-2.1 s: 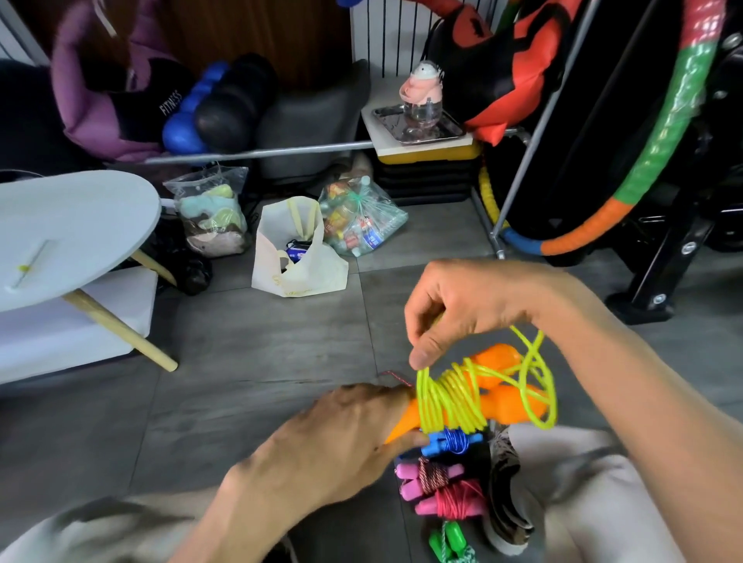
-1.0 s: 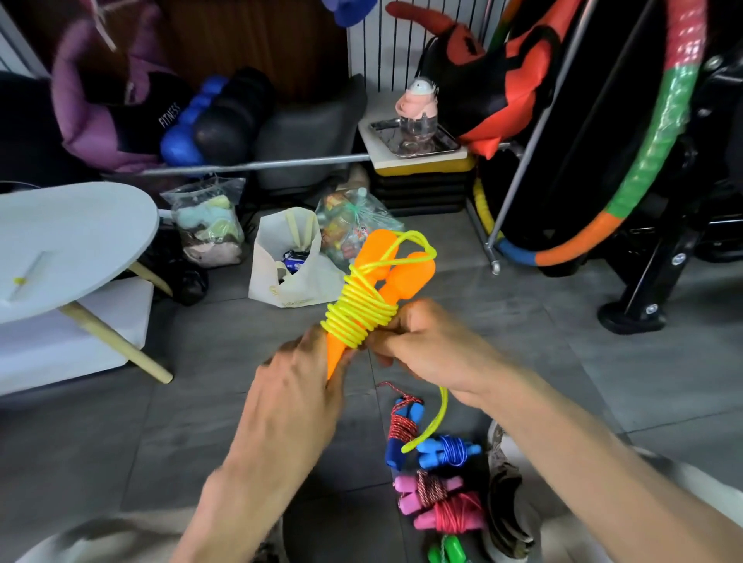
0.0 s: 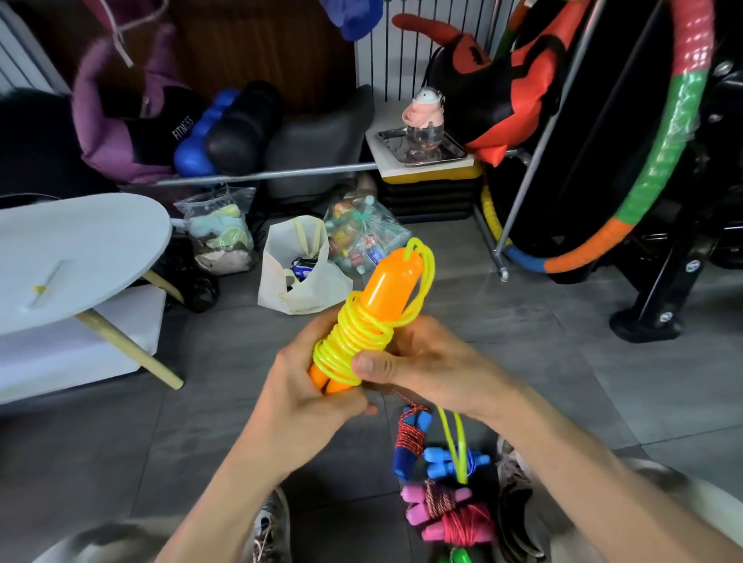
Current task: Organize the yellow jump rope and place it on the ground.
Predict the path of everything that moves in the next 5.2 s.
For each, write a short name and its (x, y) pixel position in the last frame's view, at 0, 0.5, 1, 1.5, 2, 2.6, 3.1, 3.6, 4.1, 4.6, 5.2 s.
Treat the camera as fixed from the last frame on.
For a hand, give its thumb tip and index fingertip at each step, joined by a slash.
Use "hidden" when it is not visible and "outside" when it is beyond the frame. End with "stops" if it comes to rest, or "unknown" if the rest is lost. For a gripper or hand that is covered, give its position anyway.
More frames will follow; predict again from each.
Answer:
yellow jump rope with orange handles: (365, 323) (371, 306) (337, 326) (362, 327) (360, 330) (366, 368) outside outside outside outside outside
left hand: (370, 391)/(372, 317) (352, 362)/(344, 282) (353, 377)/(349, 332) (366, 367)/(348, 310) (362, 367)/(345, 323) (359, 356)/(365, 339) outside outside outside outside outside
right hand: (347, 355)/(342, 356) (350, 316)/(361, 352) (330, 351)/(356, 343) (382, 363)/(374, 362) (344, 353)/(364, 334) (410, 348)/(391, 338) outside outside outside outside outside

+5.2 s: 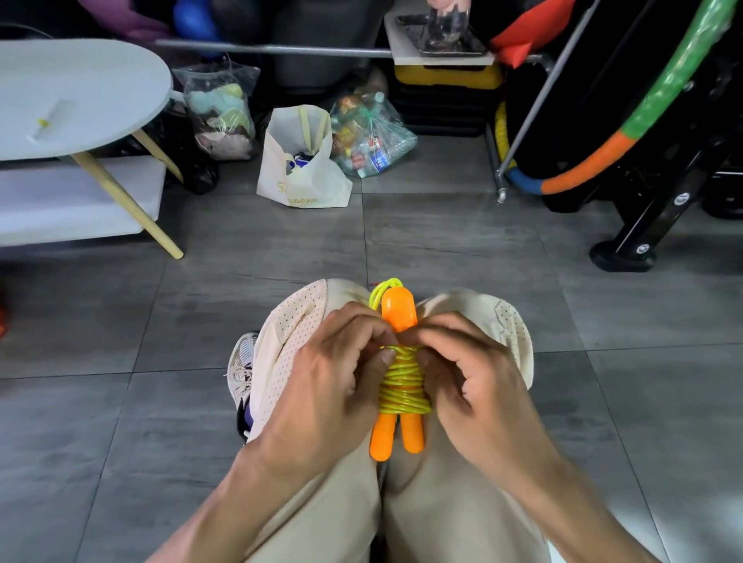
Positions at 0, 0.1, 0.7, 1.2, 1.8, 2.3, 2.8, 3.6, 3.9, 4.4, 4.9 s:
yellow jump rope with orange handles: (401, 374) (402, 371) (401, 370) (408, 371) (411, 376) (409, 378) (414, 375) (421, 375) (435, 360) (437, 276) (385, 293)
left hand: (385, 346)/(389, 347) (385, 343)/(390, 344) (389, 342)/(386, 334) (408, 348)/(387, 345) (421, 350)/(404, 346) (416, 350)/(402, 351) (420, 354)/(421, 343) (417, 353)/(411, 359) (427, 347)/(411, 353) (419, 280)/(387, 222) (397, 262)/(400, 265)
right hand: (429, 357)/(395, 339) (432, 358)/(399, 341) (426, 344)/(419, 336) (439, 339)/(425, 333) (425, 361)/(428, 369) (416, 354)/(433, 362) (433, 357)/(445, 359) (452, 365)/(490, 385) (478, 343)/(482, 368) (504, 259)/(503, 276) (430, 269)/(423, 285)

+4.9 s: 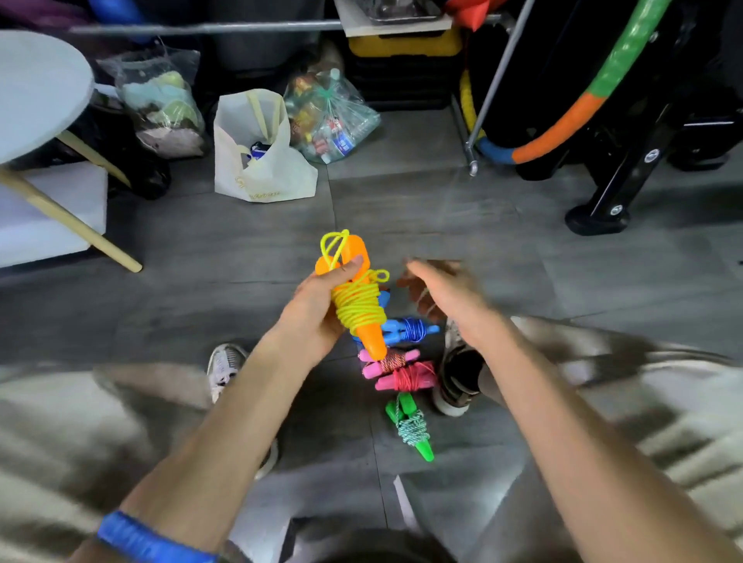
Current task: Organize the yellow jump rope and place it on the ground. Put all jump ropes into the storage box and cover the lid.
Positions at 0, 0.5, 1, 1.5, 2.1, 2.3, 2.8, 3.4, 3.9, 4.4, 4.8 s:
yellow jump rope with orange handles: (356, 297) (336, 360) (347, 351) (335, 368) (334, 396) (339, 388) (340, 394) (329, 382) (327, 380) (310, 349) (331, 268)
blue jump rope with blue handles: (409, 331) (409, 331) (417, 314) (355, 381) (346, 406) (353, 396) (354, 405) (334, 396) (333, 394) (318, 362) (346, 280)
hot pink jump rope: (409, 377) (409, 377) (409, 377) (409, 377) (399, 381) (386, 359) (373, 391) (332, 345) (331, 343) (337, 344) (364, 277)
green jump rope: (412, 427) (412, 427) (412, 427) (412, 427) (412, 427) (412, 427) (412, 427) (377, 392) (398, 370) (416, 384) (410, 333)
striped jump rope with light pink handles: (390, 361) (390, 361) (390, 361) (390, 361) (390, 361) (390, 361) (390, 361) (390, 361) (375, 362) (386, 366) (401, 314)
left hand: (366, 263)/(370, 266) (354, 341)/(352, 354) (361, 325)/(361, 339) (355, 350)/(342, 339) (357, 386)/(353, 373) (359, 381)/(355, 366) (362, 388)/(359, 368) (351, 372)/(339, 353) (349, 370)/(337, 351) (334, 342)/(333, 336) (346, 262)/(332, 274)
right hand: (403, 265)/(397, 283) (416, 343)/(432, 328) (404, 321)/(424, 316) (358, 391)/(359, 373) (407, 392)/(409, 377) (382, 384)/(382, 358) (372, 415)/(364, 382) (376, 380)/(381, 376) (371, 343)/(382, 336) (380, 369)/(386, 361) (391, 306)/(392, 307)

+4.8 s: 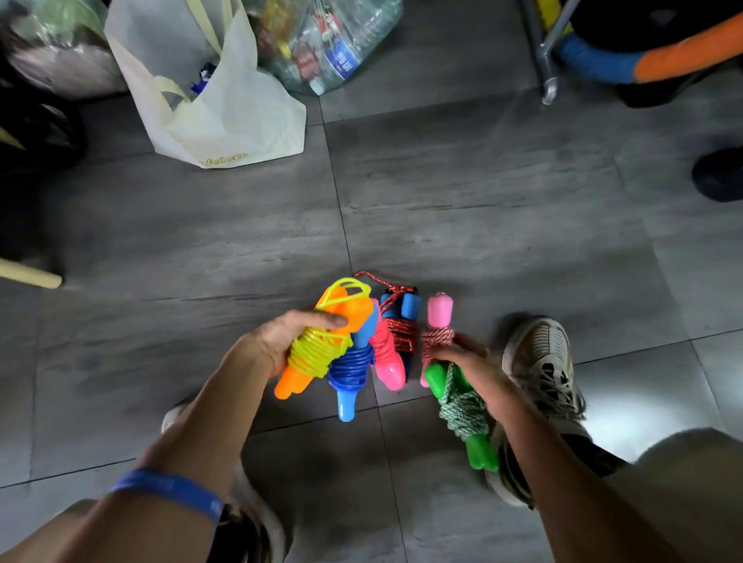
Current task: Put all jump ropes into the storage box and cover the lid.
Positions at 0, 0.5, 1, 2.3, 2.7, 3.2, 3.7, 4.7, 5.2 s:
yellow jump rope with orange handles: (322, 340) (352, 329) (341, 336) outside outside hidden hidden hidden hidden
blue jump rope with blue handles: (352, 363) (375, 342) (319, 300) hidden outside hidden hidden hidden hidden
hot pink jump rope: (385, 352) (361, 362) (347, 367) hidden outside hidden hidden hidden hidden
green jump rope: (463, 413) (431, 403) (396, 398) outside outside hidden hidden hidden hidden
striped jump rope with light pink handles: (438, 338) (411, 321) (382, 311) hidden (76, 498) hidden hidden hidden hidden
red patterned jump rope with blue handles: (401, 332) (401, 332) (362, 351) outside (107, 388) hidden hidden hidden hidden
left hand: (351, 336)/(325, 344) (376, 310)/(371, 300) (358, 315)/(347, 298) unknown
right hand: (427, 352)/(428, 348) (389, 340)/(392, 337) (357, 345)/(361, 325) unknown

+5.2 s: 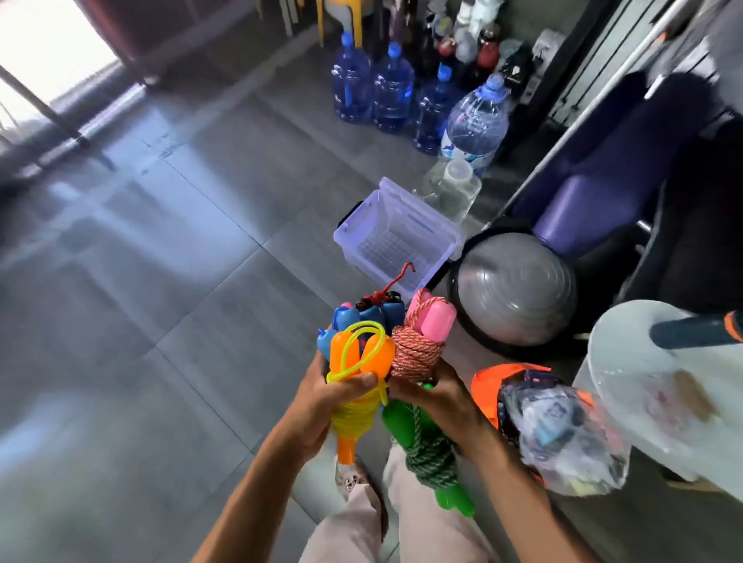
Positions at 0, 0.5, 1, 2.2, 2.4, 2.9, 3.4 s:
yellow jump rope with orange handles: (356, 392) (349, 235) (381, 215) (384, 246) stops
blue jump rope with blue handles: (339, 325) (348, 176) (380, 190) (380, 226) stops
hot pink jump rope: (440, 350) (400, 281) (374, 238) (363, 239) stops
green jump rope: (430, 456) (386, 289) (395, 258) (398, 268) stops
striped jump rope with light pink handles: (420, 341) (402, 204) (413, 222) (400, 238) stops
red patterned jump rope with blue handles: (382, 316) (381, 203) (392, 231) (383, 258) stops
translucent box lid with black handle: (423, 218) (423, 218) (423, 218) (423, 212) (425, 209) (422, 195) (393, 246)
left hand: (377, 391)/(368, 347) (366, 201)/(364, 207) (392, 202)/(391, 213) (381, 192)/(383, 188) (385, 185)/(391, 177) (379, 153)/(376, 149) (368, 197)/(361, 198)
right hand: (391, 387)/(392, 353) (374, 215)/(376, 221) (396, 221)/(391, 227) (450, 241)/(453, 233) (460, 230)/(461, 223) (473, 205)/(479, 213) (450, 245)/(450, 253)

